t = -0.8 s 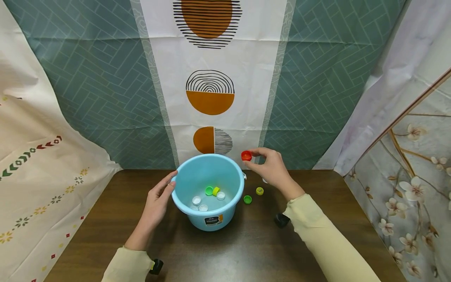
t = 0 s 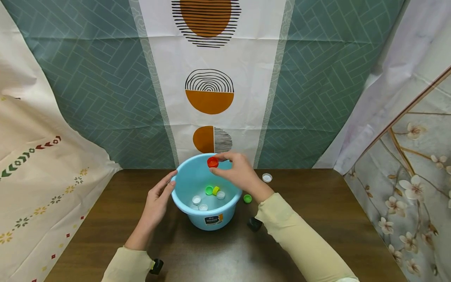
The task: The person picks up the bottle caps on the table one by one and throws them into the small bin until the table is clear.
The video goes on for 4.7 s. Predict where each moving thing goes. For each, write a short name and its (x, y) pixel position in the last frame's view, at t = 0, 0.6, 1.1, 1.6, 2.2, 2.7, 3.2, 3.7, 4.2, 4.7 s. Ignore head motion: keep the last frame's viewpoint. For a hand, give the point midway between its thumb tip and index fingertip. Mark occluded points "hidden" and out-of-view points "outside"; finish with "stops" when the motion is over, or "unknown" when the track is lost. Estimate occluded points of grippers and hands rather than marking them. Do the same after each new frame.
red bottle cap: (213, 163) (198, 170) (192, 172) (207, 195) stops
right hand: (209, 165) (193, 173) (188, 176) (187, 176) (197, 168) (247, 148) (273, 158) (265, 174) (264, 178) (265, 183)

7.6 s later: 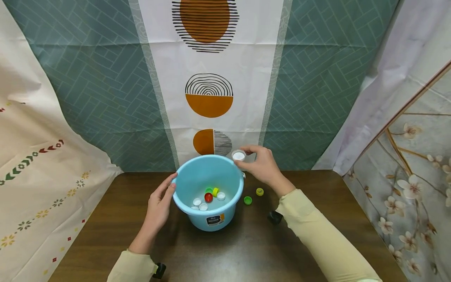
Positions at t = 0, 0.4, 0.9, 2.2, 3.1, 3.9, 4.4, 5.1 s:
white bottle cap: (238, 156) (222, 159) (208, 167) hidden hidden hidden hidden hidden
right hand: (235, 156) (219, 160) (205, 168) (231, 151) (262, 170) (257, 190) (255, 192) (259, 188)

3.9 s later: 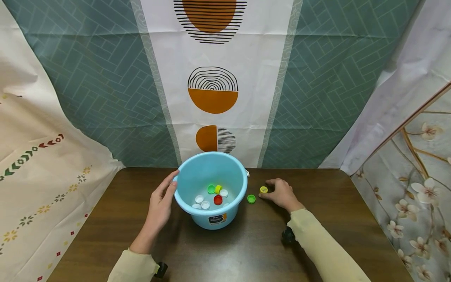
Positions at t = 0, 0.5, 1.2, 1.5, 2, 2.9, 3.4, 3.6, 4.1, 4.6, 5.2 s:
yellow bottle cap: (264, 190) (263, 189) (267, 187) (270, 181) (272, 169) (244, 155) (222, 161) (215, 163) (206, 169) hidden hidden
right hand: (261, 188) (259, 190) (263, 187) (267, 182) (268, 168) (240, 155) (218, 160) (211, 163) (201, 168) (201, 169) (222, 155)

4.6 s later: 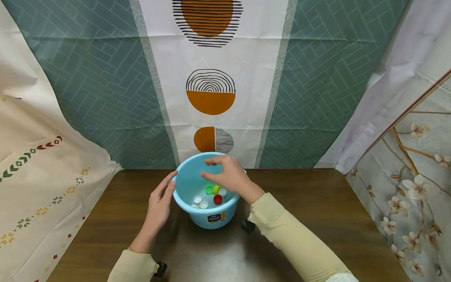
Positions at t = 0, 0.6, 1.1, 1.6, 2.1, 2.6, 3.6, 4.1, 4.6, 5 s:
green bottle cap: (249, 198) (249, 198) (249, 198) (249, 198) (249, 198) (250, 198) (264, 193) (272, 185) (273, 172) (266, 164)
right hand: (200, 169) (221, 155) (254, 161) (251, 183) (247, 198) (247, 199) (261, 196) (270, 187) (270, 174) (263, 166)

